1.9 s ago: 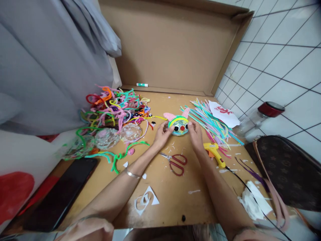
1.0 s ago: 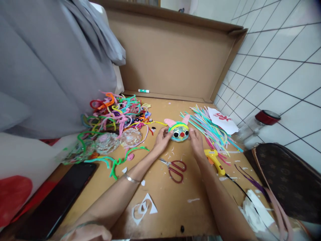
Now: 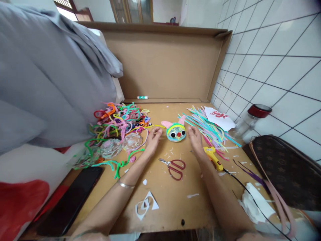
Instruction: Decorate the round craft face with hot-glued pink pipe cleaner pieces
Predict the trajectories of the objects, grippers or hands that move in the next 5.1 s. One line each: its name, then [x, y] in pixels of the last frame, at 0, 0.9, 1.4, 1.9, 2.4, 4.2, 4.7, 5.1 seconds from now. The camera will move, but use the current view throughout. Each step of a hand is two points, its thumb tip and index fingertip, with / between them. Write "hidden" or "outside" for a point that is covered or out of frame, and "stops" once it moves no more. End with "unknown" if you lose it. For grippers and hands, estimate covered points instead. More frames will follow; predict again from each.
white paper scrap with cut-out holes: [146, 206] [146, 206] [146, 206] [146, 206] [148, 184] [154, 184] stops
left hand: [162, 130]/[161, 129] [150, 151]/[153, 151] [158, 160]/[162, 162] [153, 154]/[157, 153] [151, 155]/[154, 154] [177, 134]/[166, 123] [177, 134]/[167, 124] unknown

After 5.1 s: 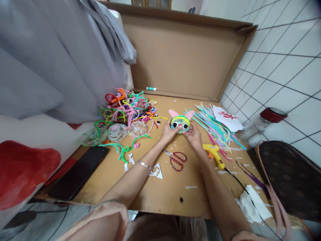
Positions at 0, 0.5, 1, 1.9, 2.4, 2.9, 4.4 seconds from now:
green pipe cleaner: [127, 149] [127, 149] [127, 149] [165, 156] [164, 148] [160, 143] [134, 140]
teal pipe cleaner: [110, 145] [110, 145] [116, 147] [157, 134] [137, 127] [119, 151] [119, 151]
right hand: [181, 130]/[188, 123] [187, 136]/[189, 137] [174, 163]/[170, 163] [179, 157]/[178, 151] [167, 153]/[164, 153] [160, 143]/[163, 140] [157, 153]/[155, 155]

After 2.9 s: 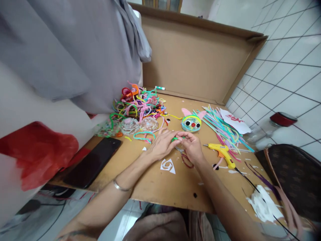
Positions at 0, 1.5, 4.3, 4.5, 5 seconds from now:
pink pipe cleaner: hidden hidden [253, 87] [258, 78] [195, 125]
green pipe cleaner: [175, 139] [149, 133] [145, 141] stops
left hand: [178, 140]/[178, 135] [136, 116]/[130, 120] [166, 135]/[168, 134] [168, 135]/[170, 132] [189, 130]/[190, 127]
right hand: [178, 138]/[179, 136] [173, 148]/[170, 150] [254, 87]/[252, 83] [269, 78]/[271, 73] [205, 124]/[205, 126]

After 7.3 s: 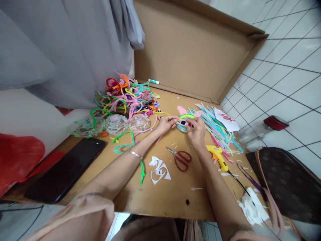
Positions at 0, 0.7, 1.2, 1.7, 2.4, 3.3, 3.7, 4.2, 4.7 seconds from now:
pink pipe cleaner: [173, 122] [173, 121] [173, 121] [174, 120] [186, 125] [187, 121] [181, 114] [175, 118] [176, 124]
left hand: [179, 121]/[179, 120] [180, 120]/[180, 120] [179, 120]/[180, 120] [180, 119]/[179, 119] [179, 130]/[179, 129] [164, 128]/[165, 127] [173, 132]/[170, 137] [178, 140]/[173, 141] [158, 122]/[157, 124]
right hand: [187, 125]/[184, 121] [188, 124]/[184, 120] [187, 124]/[184, 120] [188, 124]/[187, 118] [195, 127]/[190, 129] [213, 127]/[209, 127] [193, 132]/[188, 132] [183, 135]/[178, 138] [201, 128]/[196, 132]

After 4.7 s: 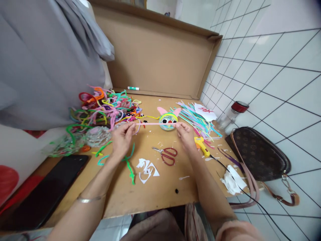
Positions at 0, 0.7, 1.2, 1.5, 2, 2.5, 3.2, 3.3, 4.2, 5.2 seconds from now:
pink pipe cleaner: [154, 124] [192, 94] [195, 98] [201, 105] [202, 109] [172, 84] [141, 153] [144, 152] [153, 155] [153, 154]
left hand: [137, 125]/[137, 127] [147, 133]/[150, 133] [149, 135]/[152, 135] [150, 136]/[153, 136] [151, 137]/[153, 137] [147, 132]/[148, 129] [150, 135]/[153, 133] [152, 135]/[154, 134] [160, 141]/[160, 143] [160, 141]/[161, 141]
right hand: [175, 123]/[174, 127] [208, 103]/[208, 105] [205, 107]/[208, 105] [201, 111]/[204, 106] [204, 110]/[207, 108] [197, 99]/[199, 98] [160, 139]/[159, 141] [159, 139]/[160, 139] [162, 138]/[162, 142] [162, 136]/[166, 135]

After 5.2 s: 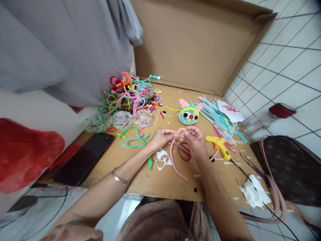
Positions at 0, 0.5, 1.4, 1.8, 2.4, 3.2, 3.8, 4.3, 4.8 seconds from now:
pink pipe cleaner: [172, 146] [165, 144] [165, 142] [165, 141] [165, 141] [170, 119] [171, 121] [173, 121] [174, 123]
left hand: [181, 135]/[180, 135] [179, 134]/[178, 133] [178, 135]/[175, 133] [179, 136]/[176, 133] [177, 133]/[172, 137] [180, 113]/[179, 115] [182, 115]/[181, 117] [183, 117]/[180, 119] [181, 118]/[179, 121]
right hand: [184, 131]/[187, 130] [182, 133]/[183, 134] [179, 136]/[180, 130] [179, 135]/[181, 130] [180, 134]/[182, 129] [186, 117]/[189, 108] [189, 116]/[189, 115] [188, 118]/[190, 117] [188, 116]/[190, 113]

